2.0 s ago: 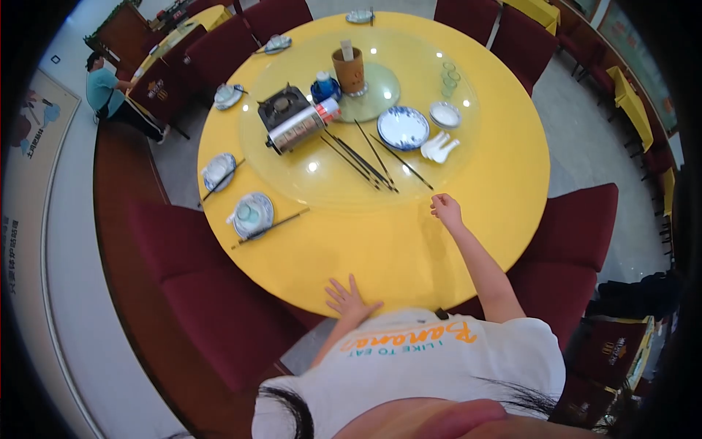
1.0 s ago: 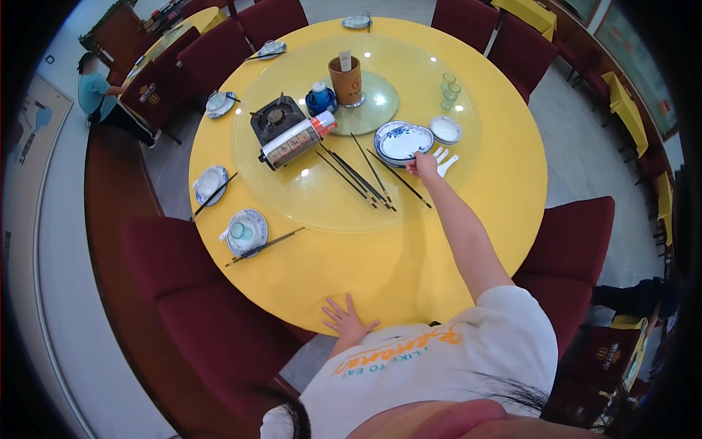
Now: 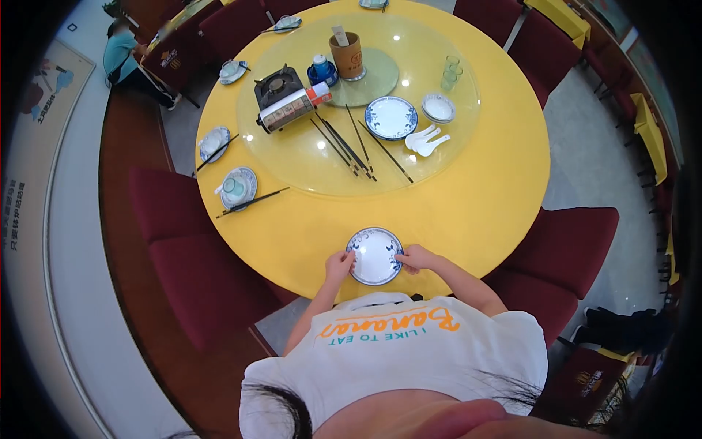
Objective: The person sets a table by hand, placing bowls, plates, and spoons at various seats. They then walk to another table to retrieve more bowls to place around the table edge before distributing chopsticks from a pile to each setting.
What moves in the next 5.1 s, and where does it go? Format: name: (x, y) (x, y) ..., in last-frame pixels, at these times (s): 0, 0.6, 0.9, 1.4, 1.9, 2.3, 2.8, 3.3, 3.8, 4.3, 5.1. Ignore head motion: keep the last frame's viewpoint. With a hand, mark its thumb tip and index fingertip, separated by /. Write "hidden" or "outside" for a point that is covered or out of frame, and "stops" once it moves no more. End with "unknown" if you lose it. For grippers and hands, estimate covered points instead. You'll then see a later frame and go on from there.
small white bowl: (439, 106) (438, 106) (435, 106) (367, 245) (367, 254) stops
white ceramic spoon: (433, 145) (433, 145) (433, 145) (433, 145) (433, 145) (433, 145) (433, 145) (417, 195) (390, 256) stops
pair of black chopsticks: hidden hidden hidden hidden hidden hidden hidden hidden hidden (376, 151) (350, 137)
left hand: (353, 252)/(353, 259) (340, 255)/(339, 269) (340, 255)/(340, 269) (339, 252)/(341, 267) (351, 262)/(349, 264) (350, 264)/(349, 265) (350, 263)/(349, 266) (348, 256)/(349, 267) (358, 264)/(349, 265) (358, 264)/(348, 265) (344, 252)/(347, 268)
right hand: (396, 257)/(406, 267) (437, 120)/(437, 117) (435, 115)/(434, 117) (389, 253)/(381, 250) (387, 268)/(380, 264) (384, 245)/(381, 231) (423, 174)/(425, 158) (418, 205)/(418, 197) (391, 245)/(393, 235) (391, 219)/(395, 208) (361, 166)/(364, 158)

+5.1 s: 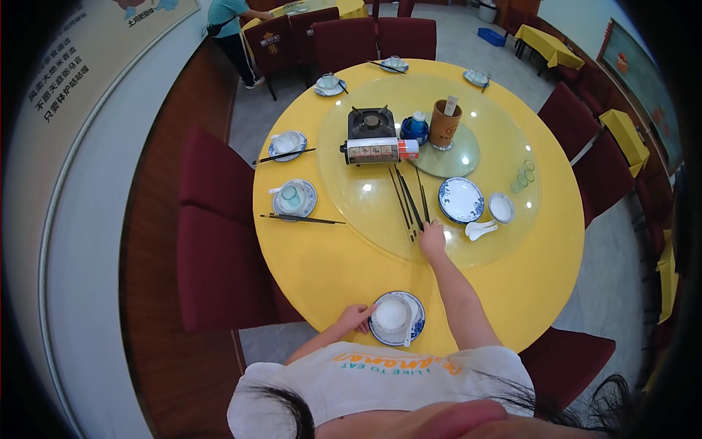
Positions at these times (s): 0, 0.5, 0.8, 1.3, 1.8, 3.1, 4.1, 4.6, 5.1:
pair of black chopsticks: (423, 204) (425, 212) (437, 230) (443, 239) (367, 295) (374, 301) (378, 306) stops
pair of black chopsticks: (409, 200) (420, 211) (433, 214) (437, 219) (436, 228) stops
left hand: (375, 305)/(369, 320) (375, 306)/(369, 321) (374, 307)/(370, 321) (370, 308)/(369, 318) (371, 279)/(379, 293) (374, 308)/(371, 304) (369, 308)/(370, 303) (372, 314)/(375, 299) (373, 314)/(375, 300)
right hand: (420, 233)/(425, 227) (430, 241)/(436, 239) (436, 243)/(440, 242) (442, 250)/(448, 250) (374, 316)/(378, 310) (414, 325)/(414, 323) (400, 335)/(402, 324) stops

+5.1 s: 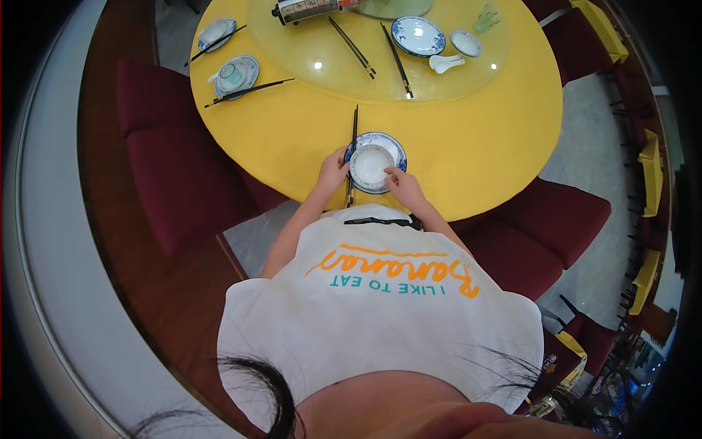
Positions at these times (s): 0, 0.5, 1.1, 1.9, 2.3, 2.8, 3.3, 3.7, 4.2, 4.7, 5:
small green drinking glass: (482, 24) (482, 24) (482, 24) (482, 24) (482, 24) (482, 24) (461, 51) (430, 98) (380, 165) stops
left hand: (348, 164)/(347, 149) (328, 156)/(335, 158) stops
right hand: (387, 181)/(387, 172) (408, 149)/(409, 143) (432, 90)/(445, 82) (407, 112)/(423, 94) (384, 118)/(394, 96) (438, 61)/(441, 54) (456, 63)/(456, 59) (431, 119)/(430, 114) (391, 179)/(389, 176) (384, 168)/(386, 157) (402, 103)/(409, 105)

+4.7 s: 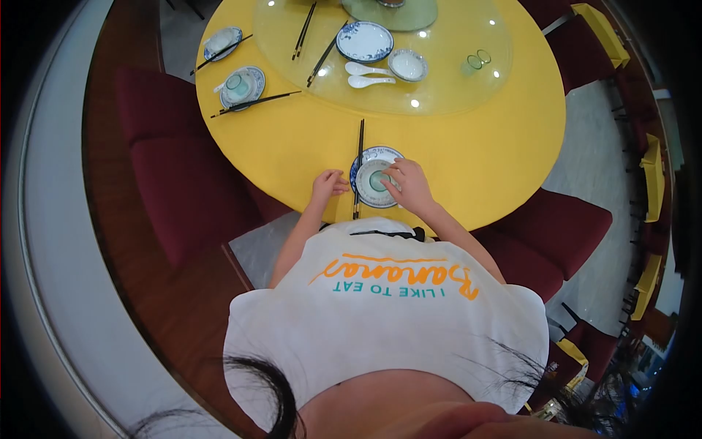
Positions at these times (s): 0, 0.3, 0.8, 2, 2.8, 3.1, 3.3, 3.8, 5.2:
small white bowl: (408, 65) (408, 65) (409, 70) (408, 246) (454, 415) (466, 411) (510, 392) (564, 356) (623, 197)
small green drinking glass: (380, 181) (375, 163) stops
left hand: (337, 171)/(342, 173) (336, 170)/(340, 172) (337, 171)/(341, 174) (412, 219)/(415, 223) (466, 407)/(463, 404) (477, 403)/(471, 401) (516, 383)/(511, 381) (569, 349)/(565, 346) (622, 190)/(617, 188)
right hand: (386, 182)/(388, 172) (405, 118)/(412, 119) (413, 80)/(418, 75) (411, 253)/(419, 242) (447, 413)/(452, 409) (460, 412)/(463, 408) (503, 394)/(505, 390) (557, 356)/(559, 352) (622, 196)/(619, 192)

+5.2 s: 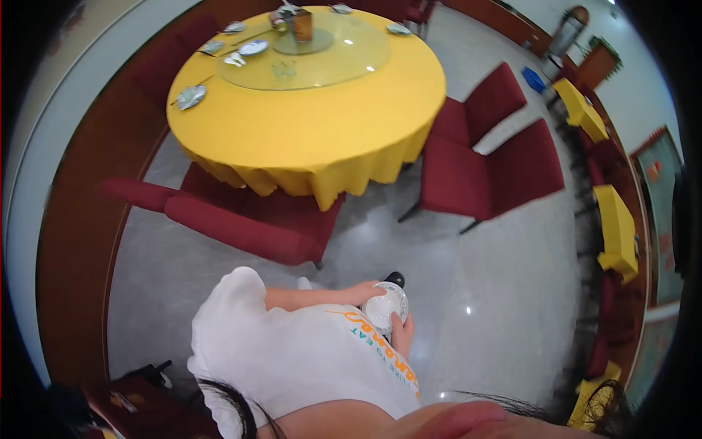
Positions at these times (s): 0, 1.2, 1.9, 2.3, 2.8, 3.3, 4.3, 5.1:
blue-and-white plate: (253, 47) (253, 47) (253, 47) (253, 47) (253, 47) (253, 47) (253, 47) (299, 70)
small white bowl: (385, 306) (401, 107) (322, 101) (328, 96) (338, 100) (338, 84) (329, 65) (348, 48)
left hand: (388, 291)/(392, 291) (387, 106)/(388, 111) (309, 127)/(309, 130) (315, 122)/(315, 125) (324, 124)/(321, 128) (324, 99)/(322, 103) (321, 70)/(317, 72) (295, 63)/(294, 68)
right hand: (395, 313)/(395, 305) (417, 105)/(413, 116) (326, 89)/(319, 75) (344, 84)/(330, 73) (375, 75)/(364, 64) (416, 96)/(415, 88) (410, 109)/(415, 101) (405, 109)/(414, 102)

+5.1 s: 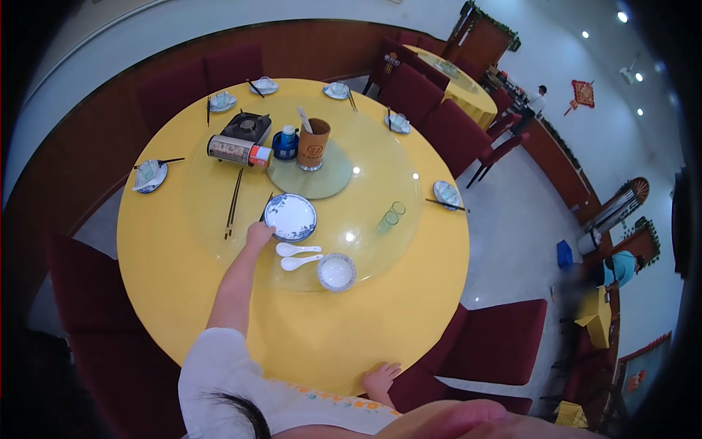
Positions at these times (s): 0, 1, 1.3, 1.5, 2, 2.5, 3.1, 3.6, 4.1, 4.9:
blue-and-white plate: (290, 216) (240, 333) (231, 343) stops
blue-and-white plate: hidden (293, 220) (293, 218) (292, 217) (330, 230) (396, 324) (402, 344) stops
small white bowl: (337, 271) (337, 271) (337, 271) (337, 271) (337, 271) (337, 271) (337, 271) (340, 277) (316, 361) (393, 332)
left hand: (273, 229)/(269, 236) (222, 348)/(223, 344) (221, 364)/(221, 361) (220, 362)/(222, 363) (219, 359)/(223, 363) (220, 359)/(223, 364) (219, 367)/(229, 373) (220, 395)/(227, 398) (298, 380)/(291, 354) (315, 372)/(312, 337)
right hand: (369, 373)/(388, 365) (345, 281)/(349, 272) (311, 221)/(321, 218) (309, 220)/(320, 218) (356, 240)/(361, 234) (412, 333)/(416, 329) (366, 300)/(389, 276) (333, 296)/(339, 258) (319, 377)/(307, 346) (382, 342)/(401, 318)

